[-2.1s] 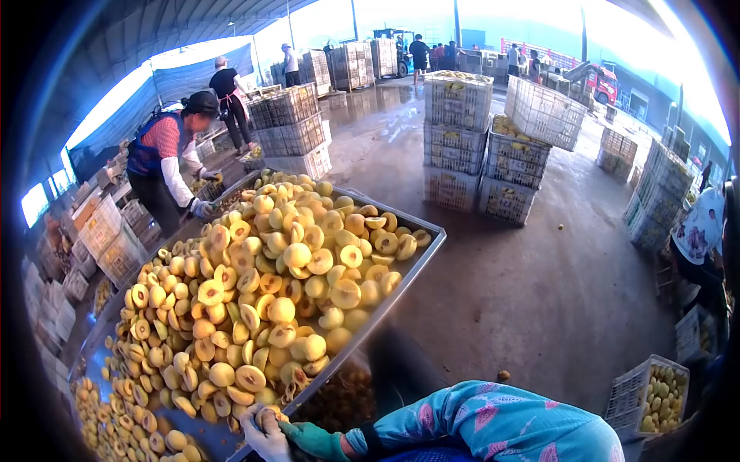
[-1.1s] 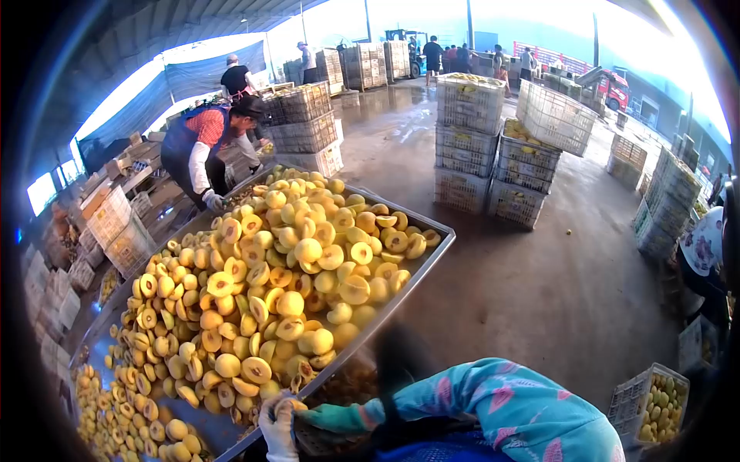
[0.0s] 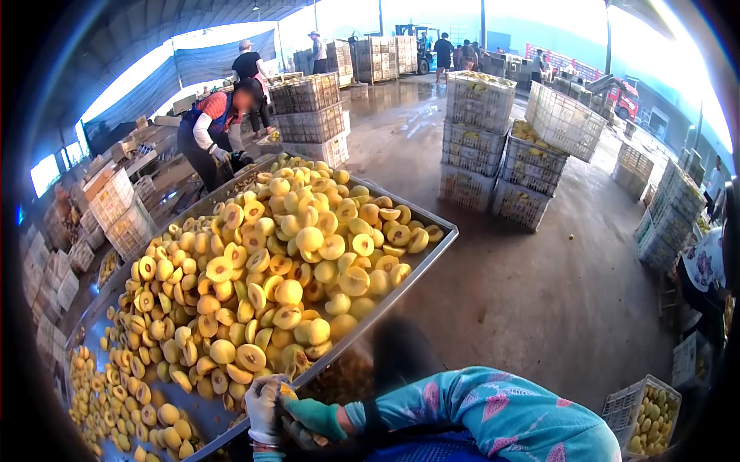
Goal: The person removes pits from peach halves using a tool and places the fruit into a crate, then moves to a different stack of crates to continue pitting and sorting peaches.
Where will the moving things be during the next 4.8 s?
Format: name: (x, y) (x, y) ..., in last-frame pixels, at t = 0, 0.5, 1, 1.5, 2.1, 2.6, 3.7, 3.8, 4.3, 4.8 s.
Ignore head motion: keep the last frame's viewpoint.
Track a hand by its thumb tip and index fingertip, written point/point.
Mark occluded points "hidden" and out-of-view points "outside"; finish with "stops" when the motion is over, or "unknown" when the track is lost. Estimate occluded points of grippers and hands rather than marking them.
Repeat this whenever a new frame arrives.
wooden-handled pitting tool: (301, 430) (300, 429) (303, 433) (290, 390) (277, 388) (281, 398) hidden hidden hidden hidden
yellow peach half: (284, 392) (281, 390) (284, 390) (275, 384) (254, 398) (264, 400) (280, 389) (271, 388) (283, 396) (283, 397)
left hand: (276, 378)/(280, 377) (268, 379)/(264, 374) (281, 377)/(278, 371) (260, 372)/(261, 372) (243, 393)/(239, 384) (244, 389)/(243, 388) (273, 380)/(272, 377) (264, 377)/(262, 372) (272, 383)/(270, 381) (281, 383)/(282, 382)
right hand: (279, 392)/(291, 422) (277, 395)/(289, 420) (283, 393)/(286, 421) (279, 394)/(291, 387) (270, 391)/(279, 389) (272, 400)/(283, 400) (273, 393)/(270, 415) (271, 392)/(265, 412) (275, 396)/(288, 425) (271, 394)/(282, 421)

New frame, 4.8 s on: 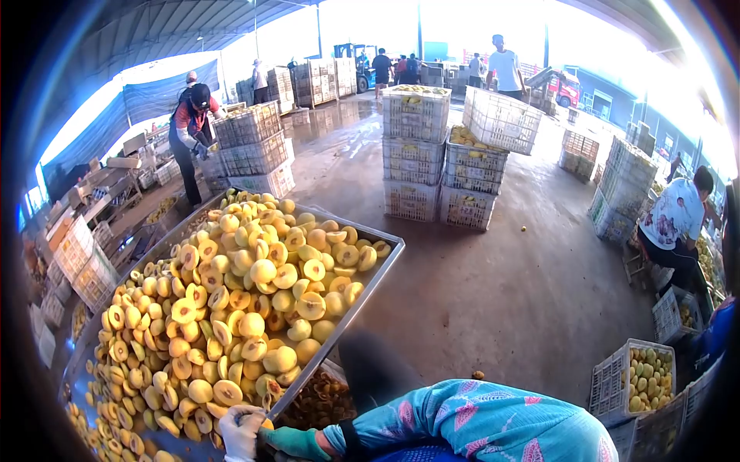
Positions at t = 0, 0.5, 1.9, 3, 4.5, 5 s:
wooden-handled pitting tool: hidden hidden (305, 455) outside hidden hidden
yellow peach half: (262, 424) (278, 433) (277, 433) outside hidden hidden
left hand: (258, 411)/(259, 410) (262, 419)/(263, 414) (268, 424)/(271, 420) outside unknown
right hand: (252, 423)/(268, 448) (269, 434)/(282, 455) (271, 437)/(288, 455) outside unknown

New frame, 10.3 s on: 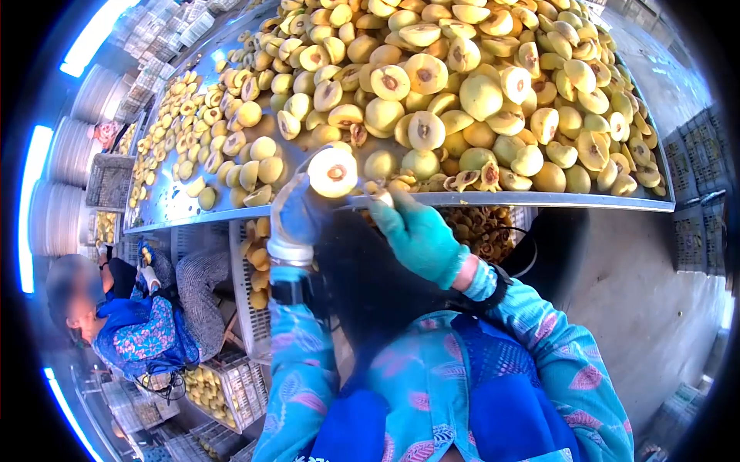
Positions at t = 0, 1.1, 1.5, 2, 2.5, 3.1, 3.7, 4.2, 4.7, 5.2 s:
wooden-handled pitting tool: (383, 200) (403, 271) (409, 258) (398, 197) (412, 202) (411, 253) (399, 274) (411, 249) (417, 209) (398, 219)
yellow peach half: (333, 172) (384, 218) hidden hidden hidden hidden hidden hidden hidden hidden
yellow peach half: (332, 161) (332, 161) (322, 142) (381, 177) (401, 186) (410, 200) (382, 216) hidden hidden hidden
yellow peach half: hidden hidden hidden (257, 196) (257, 196) (257, 196) (257, 196) (256, 192) (327, 181) (390, 204)
left hand: (326, 179)/(326, 163) (353, 199)/(382, 201) (342, 155)/(316, 139) (362, 164)/(371, 151) (405, 170)/(398, 156) (404, 177)/(407, 174) (351, 199)/(367, 189) (262, 178)/(243, 192) (330, 183)/(326, 159) (360, 182)/(381, 173)
right hand: (382, 202)/(390, 206) (391, 229)/(389, 266) (405, 225)/(400, 251) (391, 193)/(405, 193) (412, 197)/(399, 209) (410, 207)/(391, 245) (391, 231)/(383, 272) (401, 218)/(397, 242) (404, 211)/(409, 215) (395, 222)/(412, 222)

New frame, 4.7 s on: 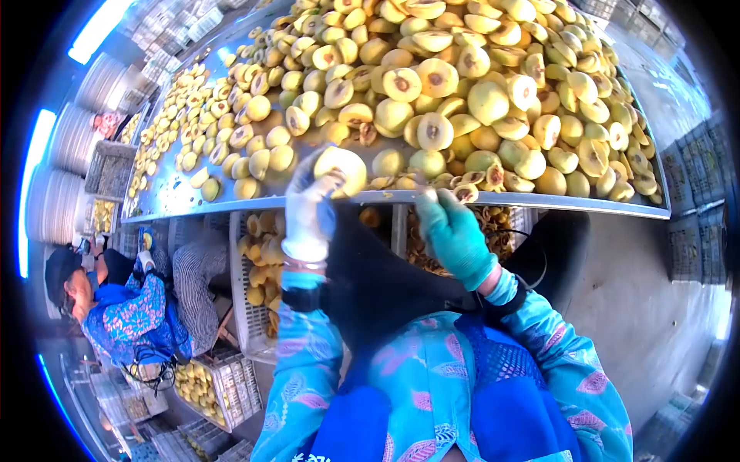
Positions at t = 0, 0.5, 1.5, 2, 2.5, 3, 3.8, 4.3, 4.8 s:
wooden-handled pitting tool: (429, 201) (408, 212) (410, 234) (383, 192) (400, 191) (415, 238) (400, 253) (426, 251) (376, 178)
yellow peach half: (340, 171) (401, 197) hidden hidden hidden hidden hidden hidden hidden
yellow peach half: (281, 157) (281, 157) (261, 158) (370, 175) (391, 173) (411, 180) (398, 197) hidden hidden
yellow peach half: hidden hidden (303, 151) (303, 151) (303, 151) (303, 151) (303, 151) (303, 151) (337, 157)
left hand: (344, 173)/(341, 151) (374, 173)/(393, 167) (268, 153)/(261, 137) (352, 159)/(357, 147) (372, 153)/(375, 146) (407, 161)/(409, 150) (385, 173)/(395, 174) (287, 214)/(275, 211) (316, 142)/(332, 131)
right hand: (417, 201)/(420, 207) (406, 214)/(421, 216) (399, 216)/(394, 243) (376, 196)/(390, 200) (396, 193)/(401, 194) (406, 195)/(395, 222) (389, 202)/(381, 235) (414, 227)/(407, 250) (377, 186)/(387, 186)

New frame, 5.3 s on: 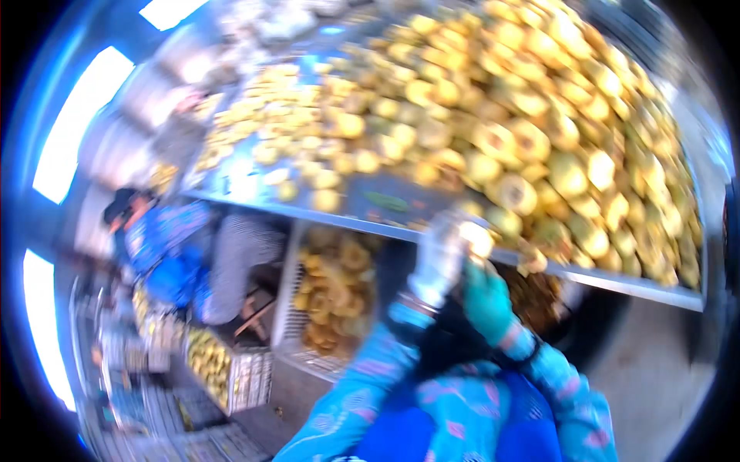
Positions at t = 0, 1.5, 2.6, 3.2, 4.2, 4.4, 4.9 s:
wooden-handled pitting tool: (476, 263) (481, 242) (489, 299) (486, 316) (483, 256) (490, 259) (483, 294)
yellow peach half: (446, 158) (446, 158) (446, 158) (446, 158) (482, 236) (494, 242) (493, 249)
left hand: (464, 223)/(473, 220) (469, 210)/(473, 199) (466, 222)/(485, 224) (421, 179)/(413, 156) (467, 212)/(473, 210) (492, 217)/(489, 216) (489, 228)/(486, 215)
right hand: (468, 262)/(462, 263) (476, 241)/(483, 247) (491, 257)/(476, 289) (488, 282)/(480, 307) (480, 255)/(490, 260) (488, 254)/(484, 256) (492, 259)/(470, 284)

